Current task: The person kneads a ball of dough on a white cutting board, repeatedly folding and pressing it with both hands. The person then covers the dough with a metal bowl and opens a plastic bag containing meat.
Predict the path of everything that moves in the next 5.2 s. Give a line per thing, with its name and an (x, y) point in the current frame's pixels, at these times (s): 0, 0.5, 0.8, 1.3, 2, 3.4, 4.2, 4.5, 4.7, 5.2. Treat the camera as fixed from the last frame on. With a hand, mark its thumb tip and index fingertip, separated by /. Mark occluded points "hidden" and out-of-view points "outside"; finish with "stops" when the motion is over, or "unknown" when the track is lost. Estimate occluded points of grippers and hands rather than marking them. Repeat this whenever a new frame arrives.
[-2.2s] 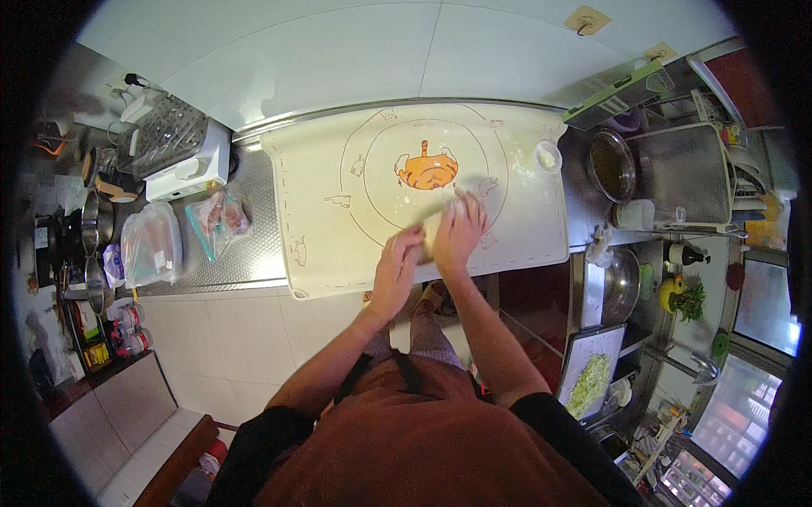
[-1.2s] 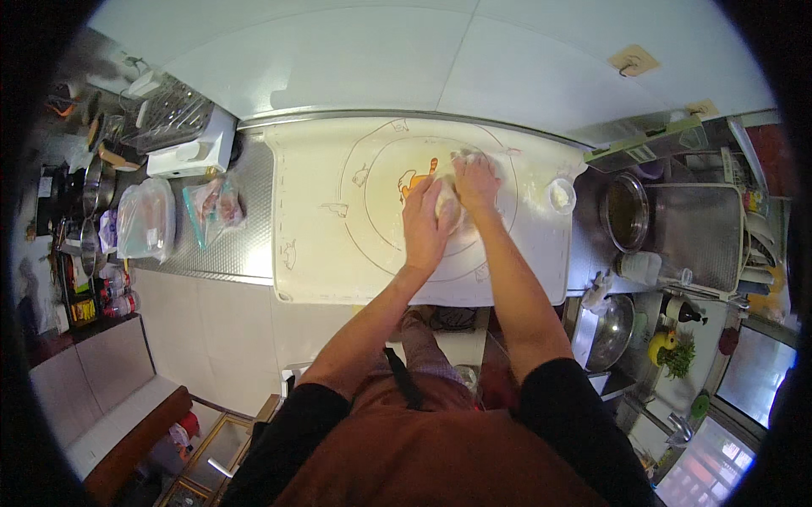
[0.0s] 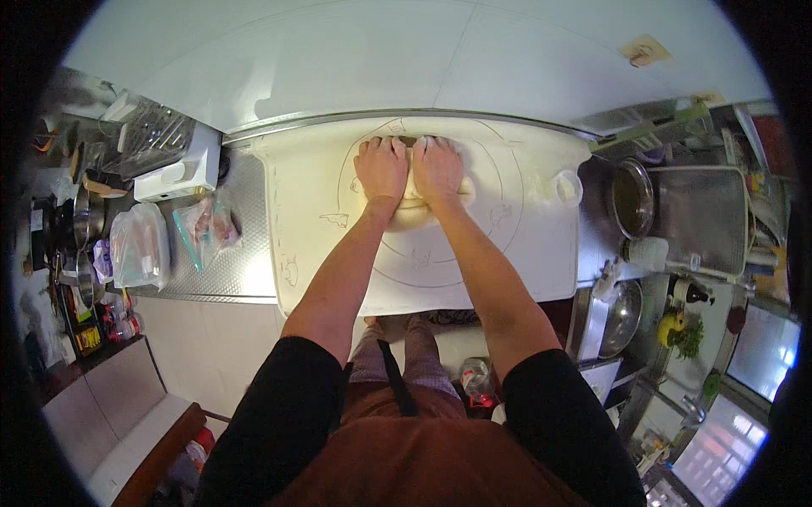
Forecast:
ball of dough: (412, 200) (425, 248) (428, 218) (453, 197) (439, 243) (427, 219) (457, 272) (461, 243) (456, 243) (458, 236)
left hand: (395, 143)/(390, 147) (400, 267)/(403, 253) (405, 213)/(409, 198) (435, 184)/(426, 169) (432, 232)/(428, 216) (396, 212)/(401, 204) (448, 252)/(451, 231) (453, 245)/(463, 224) (438, 246)/(434, 212) (450, 261)/(455, 209)
right hand: (420, 143)/(425, 150) (445, 238)/(451, 219) (452, 197)/(462, 185) (455, 150)/(461, 154) (437, 240)/(447, 226) (455, 195)/(465, 188) (467, 286)/(474, 267) (586, 304)/(591, 301) (593, 296)/(598, 298) (616, 294)/(618, 292)

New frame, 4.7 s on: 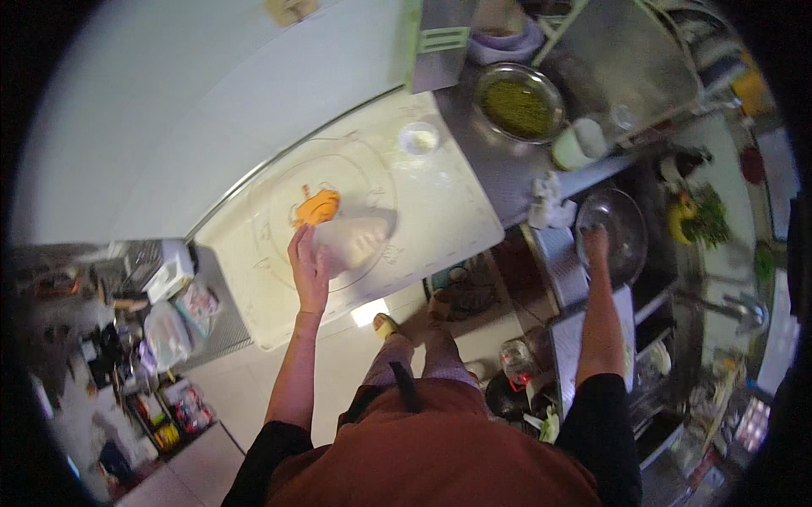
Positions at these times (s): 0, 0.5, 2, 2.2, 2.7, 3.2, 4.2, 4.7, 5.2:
ball of dough: (348, 243) (351, 237) (242, 293) (253, 300) (256, 273) (325, 216) (324, 223) (329, 219) (318, 228)
large metal bowl: (612, 236) (612, 236) (612, 236) (612, 236) (612, 236) (612, 236) (612, 238) (626, 223) (583, 264)
left hand: (330, 253)/(314, 228) (361, 261)/(338, 216) (226, 304)/(239, 286) (237, 311)/(248, 293) (247, 278)/(252, 260) (341, 244)/(326, 205) (334, 229)/(322, 202) (346, 224)/(332, 197) (302, 266)/(308, 258)
right hand: (579, 227)/(589, 227) (592, 213)/(596, 209) (299, 217)/(300, 213) (336, 194)/(345, 191) (312, 204)/(317, 196) (414, 219)/(427, 204) (571, 232)/(576, 233) (634, 210)/(631, 210) (667, 317)/(668, 291)

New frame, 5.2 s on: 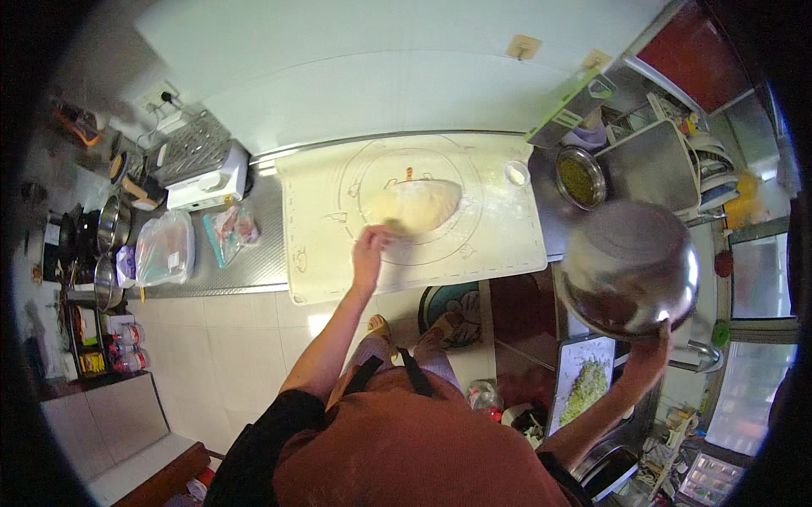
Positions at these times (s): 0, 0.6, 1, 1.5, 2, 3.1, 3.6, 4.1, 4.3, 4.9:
large metal bowl: (629, 270) (388, 209) (403, 214) (421, 211) (410, 212) stops
translucent plastic bag: (165, 248) (165, 248) (165, 248) (165, 248) (165, 248) (165, 248) (171, 255) (165, 267) (170, 268) (182, 263)
plastic tray of meat: (166, 248) (166, 248) (166, 248) (166, 248) (166, 248) (166, 248) (173, 253) (166, 265) (171, 267) (180, 262)
left hand: (384, 232)/(389, 228) (357, 238)/(350, 219) (372, 243)/(363, 224) (348, 273)/(352, 270) (224, 336)/(230, 336) (295, 264)/(303, 249) (180, 228)/(179, 220) (184, 252)/(184, 243) (171, 248)/(171, 241) (186, 228)/(190, 225)
right hand: (659, 329)/(660, 314) (492, 235)/(479, 225) (483, 236)/(480, 233) (489, 232)/(494, 228) (504, 212)/(514, 215) (330, 208)/(342, 199) (236, 248)/(241, 243) (205, 232)/(210, 227) (204, 235)/(214, 234) (200, 224)/(203, 228)

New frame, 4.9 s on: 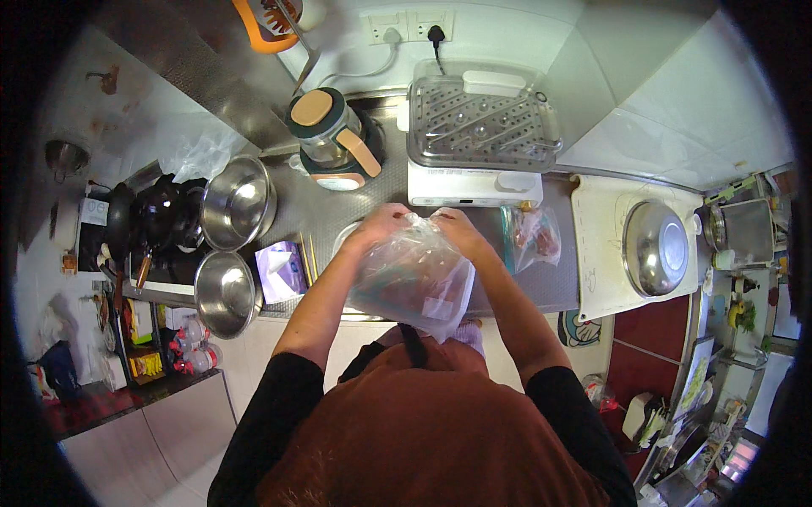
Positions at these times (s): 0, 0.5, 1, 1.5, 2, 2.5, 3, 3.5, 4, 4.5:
translucent plastic bag: (409, 273) (409, 272) (408, 273) (408, 269) (408, 266) (400, 276) (403, 281) (390, 292) (389, 296) (411, 307)
plastic tray of meat: (405, 271) (405, 271) (404, 275) (404, 276) (404, 277) (396, 281) (403, 277) (390, 273) (389, 276) (416, 275)
left hand: (410, 224)/(409, 219) (412, 221)/(415, 215) (399, 204)/(405, 202) (403, 218)/(398, 218) (390, 218)/(384, 203) (374, 261)/(374, 256) (412, 267)/(410, 259) (358, 264)/(342, 235) (348, 246)/(344, 243) (360, 267)/(360, 250)
right hand: (430, 221)/(427, 226) (430, 226)/(431, 219) (428, 226)/(431, 226) (465, 214)/(466, 216) (464, 226)/(469, 213) (432, 265)/(449, 251) (463, 281)/(466, 274) (468, 254)/(471, 268) (460, 252)/(463, 268) (493, 264)/(484, 291)

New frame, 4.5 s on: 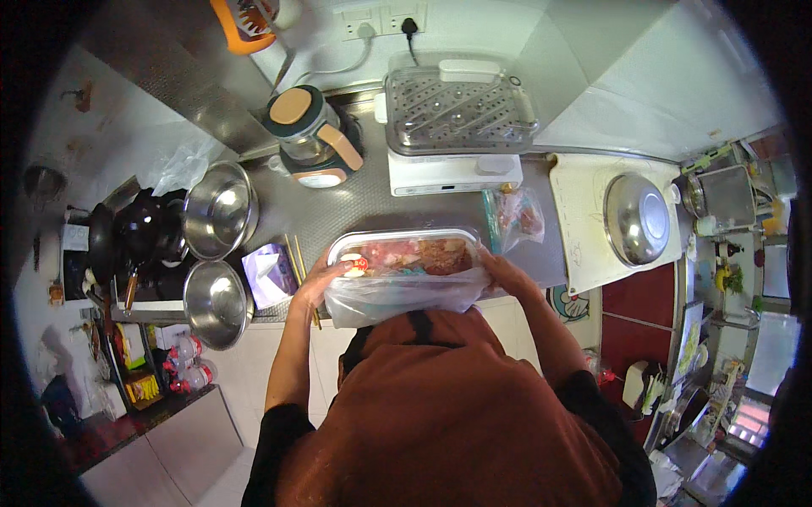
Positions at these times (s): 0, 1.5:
left hand: (349, 262)/(346, 246) (342, 245)/(354, 251)
right hand: (480, 247)/(473, 274) (464, 279)/(462, 273)

